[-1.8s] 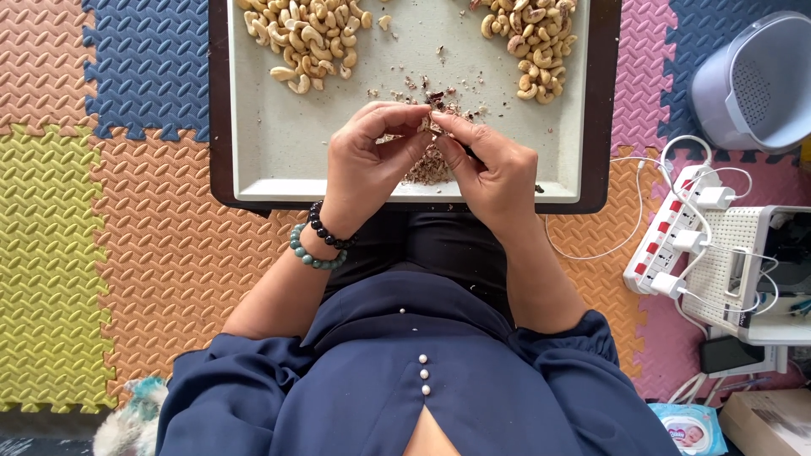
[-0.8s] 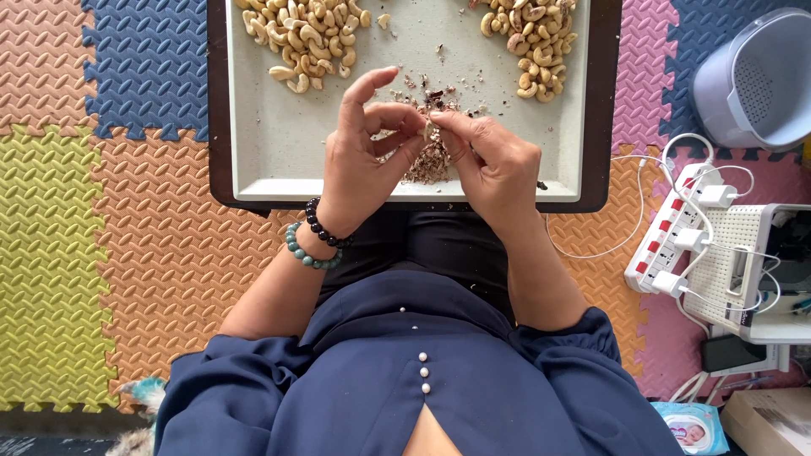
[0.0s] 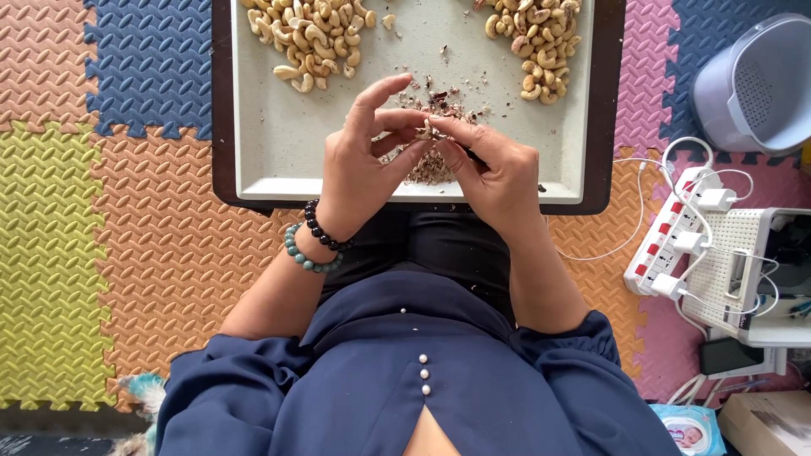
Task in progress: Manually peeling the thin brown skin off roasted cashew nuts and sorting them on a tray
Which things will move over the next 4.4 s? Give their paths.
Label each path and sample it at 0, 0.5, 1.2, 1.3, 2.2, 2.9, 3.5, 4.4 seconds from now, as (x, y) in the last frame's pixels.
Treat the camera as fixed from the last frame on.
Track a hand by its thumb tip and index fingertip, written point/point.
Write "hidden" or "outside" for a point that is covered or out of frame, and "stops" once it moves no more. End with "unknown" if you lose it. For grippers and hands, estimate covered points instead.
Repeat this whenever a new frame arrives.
left hand: (428, 150)/(403, 81) (430, 155)/(396, 72) (428, 146)/(394, 67) (427, 148)/(390, 66) (434, 143)/(423, 113) (421, 129)/(420, 113) (419, 125)/(419, 103) (416, 128)/(418, 105)
right hand: (440, 149)/(437, 120) (442, 141)/(437, 124) (440, 146)/(439, 118) (442, 143)/(438, 119) (438, 137)/(433, 115) (440, 134)/(435, 114) (433, 142)/(429, 125) (430, 136)/(426, 124)

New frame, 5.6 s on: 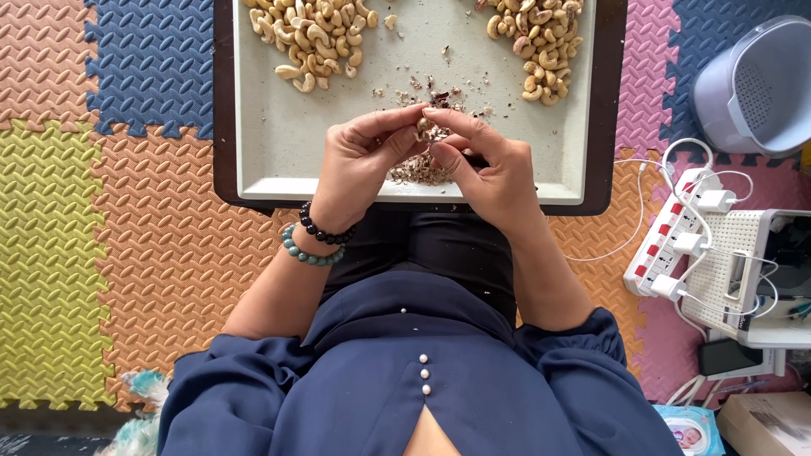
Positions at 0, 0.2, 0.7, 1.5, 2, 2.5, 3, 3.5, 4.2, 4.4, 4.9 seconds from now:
small black-handled peeling knife: (476, 160) (476, 160) (481, 158) (481, 161) (485, 158) (478, 158) (484, 157) (508, 154) (556, 153) (559, 153) (563, 148)
pile of brown cashew skin flakes: (422, 165) (422, 165) (422, 165) (422, 165) (422, 165) (422, 165) (422, 165) (422, 165) (469, 142) (449, 143) (449, 143)
left hand: (414, 131)/(416, 109) (412, 132)/(416, 110) (414, 132)/(418, 107) (431, 152)/(391, 78) (431, 135)/(421, 118) (418, 127)/(412, 113) (409, 126)/(413, 111) (419, 131)/(439, 126) (469, 153)/(477, 102) (451, 102)/(437, 47) (443, 36)/(450, 32)
right hand: (433, 143)/(429, 114) (428, 140)/(425, 110) (433, 139)/(425, 111) (436, 139)/(434, 114) (439, 132)/(430, 114) (436, 133)/(428, 107) (440, 135)/(435, 118) (471, 133)/(463, 109) (523, 135)/(522, 113) (526, 133)/(524, 112) (530, 125)/(526, 108)

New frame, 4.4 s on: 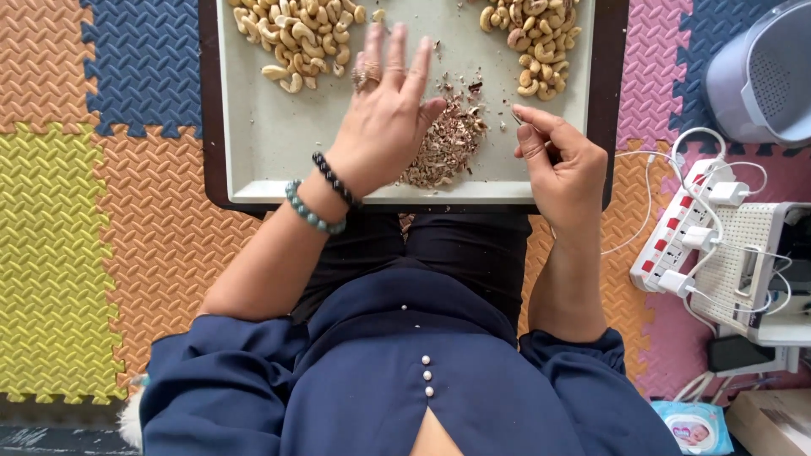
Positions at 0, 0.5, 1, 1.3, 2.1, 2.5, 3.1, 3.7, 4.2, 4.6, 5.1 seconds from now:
small black-handled peeling knife: (553, 151) (557, 145) (558, 139) (508, 120) (535, 139) (534, 140) (509, 155) (474, 166) stops
pale cashew piece: hidden hidden hidden (442, 66) (396, 19) hidden hidden hidden hidden hidden hidden
small cashew piece: hidden hidden hidden hidden hidden hidden (446, 97) (421, 131) stops
left hand: (444, 101)/(429, 46) (436, 35)/(443, 31) outside/(425, 2) (438, 75)/(453, 55) (397, 27)/(391, 31) (413, 14)/(407, 14) (439, 107)/(444, 87) (427, 145)/(422, 121) stops
right hand: (519, 131)/(517, 110) (523, 123)/(519, 106) (522, 117)/(522, 92) (476, 103)/(483, 71) (500, 95)/(495, 68) (508, 105)/(505, 78) (472, 134)/(469, 104) (436, 144)/(427, 122) (441, 141)/(427, 128) (436, 147)/(427, 130) (439, 138)/(427, 126)

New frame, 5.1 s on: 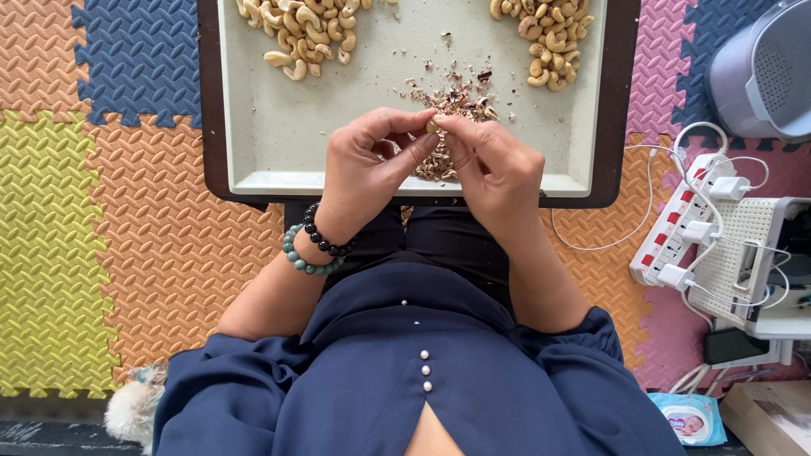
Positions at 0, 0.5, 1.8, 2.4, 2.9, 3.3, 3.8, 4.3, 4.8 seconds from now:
small black-handled peeling knife: (488, 161) (494, 158) (511, 152) (523, 140) (501, 152) (492, 151) (490, 155) (487, 147) (497, 144)
small cashew piece: (433, 124) (431, 116) (405, 78) (393, 52) (380, 24) stops
curved cashew nut: hidden hidden hidden hidden (435, 86) (435, 103) (439, 115) (440, 113) (432, 101)
left hand: (438, 138)/(432, 117) (423, 122)/(433, 101) (397, 69)/(404, 70) outside (424, 89)/(435, 63) (432, 126)/(440, 79) (433, 130)/(436, 98) (439, 124)/(440, 96) (436, 114)/(429, 83)
right hand: (448, 131)/(436, 118) (459, 129)/(447, 109) (474, 121)/(470, 94) (495, 121)/(497, 93) (459, 130)/(466, 94) (451, 138)/(452, 107) (444, 134)/(444, 104) (449, 123)/(443, 105) (462, 116)/(454, 84)

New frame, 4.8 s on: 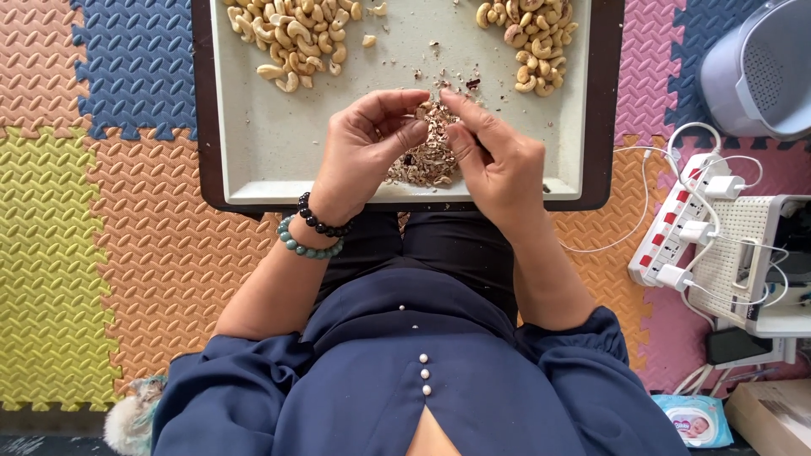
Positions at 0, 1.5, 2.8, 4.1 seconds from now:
small black-handled peeling knife: (485, 151) (476, 150) (471, 149) (469, 149)
left hand: (427, 123)/(420, 94) (411, 110)/(414, 90) stops
right hand: (451, 124)/(442, 94) (436, 129)/(428, 110) (432, 128)/(423, 112) (434, 125)/(423, 114)

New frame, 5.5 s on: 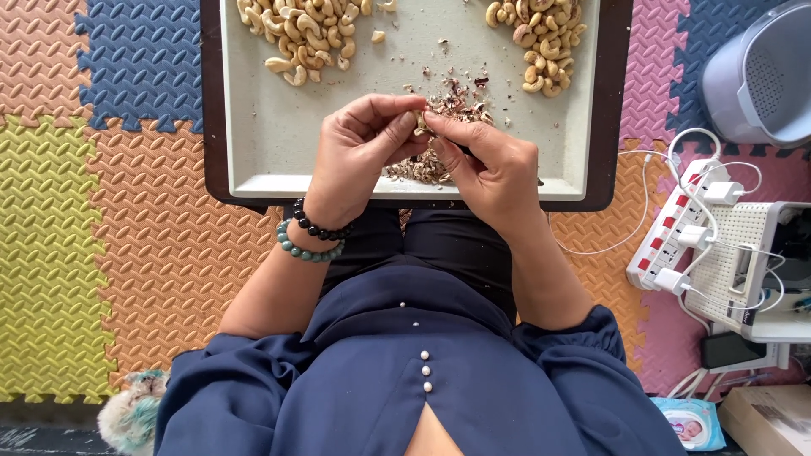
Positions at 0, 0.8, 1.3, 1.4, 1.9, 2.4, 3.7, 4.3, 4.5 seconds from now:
left hand: (411, 115)/(418, 102) (413, 118)/(415, 95) (417, 124)/(413, 96) (419, 126)/(414, 98) (421, 138)/(408, 83) (409, 115)/(419, 102) (426, 136)/(422, 110) (422, 132)/(415, 108) (426, 133)/(417, 106)

